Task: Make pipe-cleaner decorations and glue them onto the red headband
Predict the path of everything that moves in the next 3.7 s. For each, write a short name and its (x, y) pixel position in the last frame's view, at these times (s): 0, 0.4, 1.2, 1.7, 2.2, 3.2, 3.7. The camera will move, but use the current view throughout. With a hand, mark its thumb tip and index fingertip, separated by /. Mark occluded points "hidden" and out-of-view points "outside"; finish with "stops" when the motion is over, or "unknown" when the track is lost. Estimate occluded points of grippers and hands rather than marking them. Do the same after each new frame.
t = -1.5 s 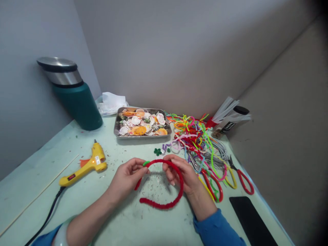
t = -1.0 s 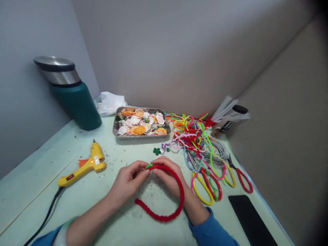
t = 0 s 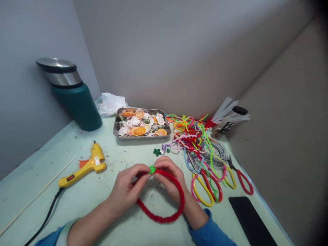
red fuzzy headband: (182, 204) (179, 202) (172, 204) (172, 207) stops
left hand: (148, 176)/(151, 174) (147, 175)/(150, 174) (151, 174)/(150, 166) (153, 171)/(152, 169) (152, 170)/(150, 173) (151, 176)/(151, 171) (150, 173)/(151, 171)
right hand: (156, 174)/(156, 169) (163, 162)/(157, 165) (158, 173)/(152, 171) (155, 174)/(151, 168) stops

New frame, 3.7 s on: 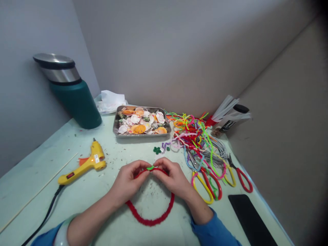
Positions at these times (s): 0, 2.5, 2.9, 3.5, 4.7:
red fuzzy headband: (171, 206) outside outside outside (174, 245)
light green pipe-cleaner coil: (151, 168) hidden outside (72, 131) (89, 135)
yellow hot glue gun: (91, 162) (82, 136) (117, 138) (87, 166) (89, 172)
right hand: (154, 172)/(154, 168) (77, 164)/(81, 157) (109, 156)/(118, 146) (80, 178)/(85, 177) (146, 180)/(141, 184)

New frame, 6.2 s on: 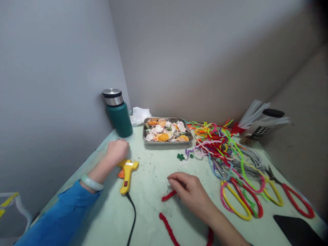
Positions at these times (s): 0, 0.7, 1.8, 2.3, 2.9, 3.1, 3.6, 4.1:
red fuzzy headband: (211, 237) (212, 235) (202, 216) (203, 215) (202, 213) stops
light green pipe-cleaner coil: hidden (144, 148) (175, 171) (177, 173) (180, 175) (181, 176) (180, 173) (180, 176)
left hand: (127, 149)/(127, 152) (144, 148)/(143, 150) (174, 171)/(176, 174) (175, 173)/(177, 175) (176, 178)/(181, 178) (176, 179)/(182, 179) (180, 180)/(180, 171) (179, 179)/(180, 178)
right hand: (173, 180)/(168, 184) (189, 188)/(188, 184) (183, 178)/(180, 178) (183, 178)/(182, 178) (186, 178)/(185, 176) (187, 178)/(184, 175) (188, 178)/(186, 175) (187, 180)/(182, 173)

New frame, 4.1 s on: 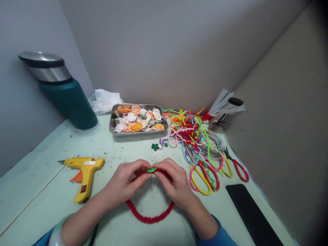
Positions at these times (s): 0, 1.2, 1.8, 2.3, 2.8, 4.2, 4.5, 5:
red fuzzy headband: (171, 207) (169, 208) (169, 209) (169, 213) (170, 193) (173, 195) (168, 181) (152, 175)
light green pipe-cleaner coil: (151, 170) (151, 172) (151, 171) (152, 171) (150, 162) (148, 161) (154, 156) (148, 161)
left hand: (149, 174)/(152, 172) (153, 174)/(152, 169) (152, 177)/(151, 172) (148, 174)/(152, 174) (144, 161)/(147, 163) (146, 165)/(150, 160) (142, 159)/(141, 147) (150, 176)/(152, 171)
right hand: (158, 173)/(153, 167) (158, 176)/(153, 172) (157, 176)/(152, 170) (156, 173)/(152, 172) (163, 166)/(161, 167) (165, 163)/(161, 168) (171, 166)/(164, 169) (152, 186)/(149, 181)

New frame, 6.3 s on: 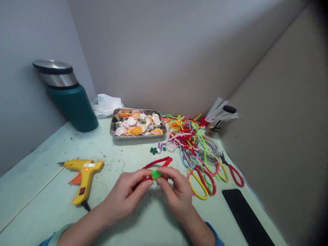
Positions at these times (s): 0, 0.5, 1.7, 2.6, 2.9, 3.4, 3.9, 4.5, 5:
red fuzzy headband: (151, 165) (151, 165) (144, 178) (50, 116) hidden outside (123, 169) (130, 178) (136, 157)
light green pipe-cleaner coil: (156, 175) (154, 177) (140, 163) (27, 143) hidden hidden (115, 144) (123, 153) (123, 158)
yellow hot glue gun: (87, 172) (87, 172) (87, 172) (84, 177) (88, 170) (131, 176) (180, 151) (168, 173) (157, 189)
left hand: (151, 183)/(158, 176) (151, 183)/(158, 182) (140, 161)/(139, 174) (25, 151)/(35, 152) unknown
right hand: (159, 180)/(156, 171) (159, 178)/(152, 171) (167, 168)/(167, 157) (79, 189)/(96, 175) (91, 188)/(94, 172) (131, 200)/(130, 186) (174, 169)/(175, 160) (159, 189)/(160, 191) (149, 203)/(150, 182)

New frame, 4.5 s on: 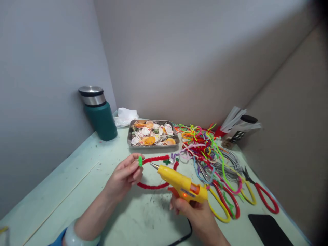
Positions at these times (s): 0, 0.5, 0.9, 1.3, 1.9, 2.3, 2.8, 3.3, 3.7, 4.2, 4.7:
red fuzzy headband: (146, 186) (152, 166) (151, 168) (151, 171) (152, 172) (152, 174) (151, 176) (150, 179) stops
light green pipe-cleaner coil: (140, 161) (140, 166) (139, 168) (138, 170) (138, 172) (137, 174) (134, 177) (133, 179) stops
yellow hot glue gun: (182, 184) (172, 200) (166, 205) (167, 206) (170, 207) (169, 207) (171, 206) (171, 212) (169, 211) (169, 215) (168, 212)
left hand: (140, 161)/(143, 159) (139, 165)/(144, 161) (139, 168)/(143, 162) (138, 171)/(142, 163) (137, 170)/(140, 164) (136, 171)/(140, 164) (133, 175)/(138, 164) (132, 175)/(136, 164) stops
right hand: (174, 200)/(175, 204) (164, 214)/(165, 192) (164, 215)/(161, 192) (161, 215)/(161, 202) (163, 217)/(164, 204) (163, 217)/(163, 206) (163, 220)/(168, 217) (162, 227)/(167, 216) (161, 228)/(167, 218) (163, 223)/(166, 215) (163, 220)/(167, 212)

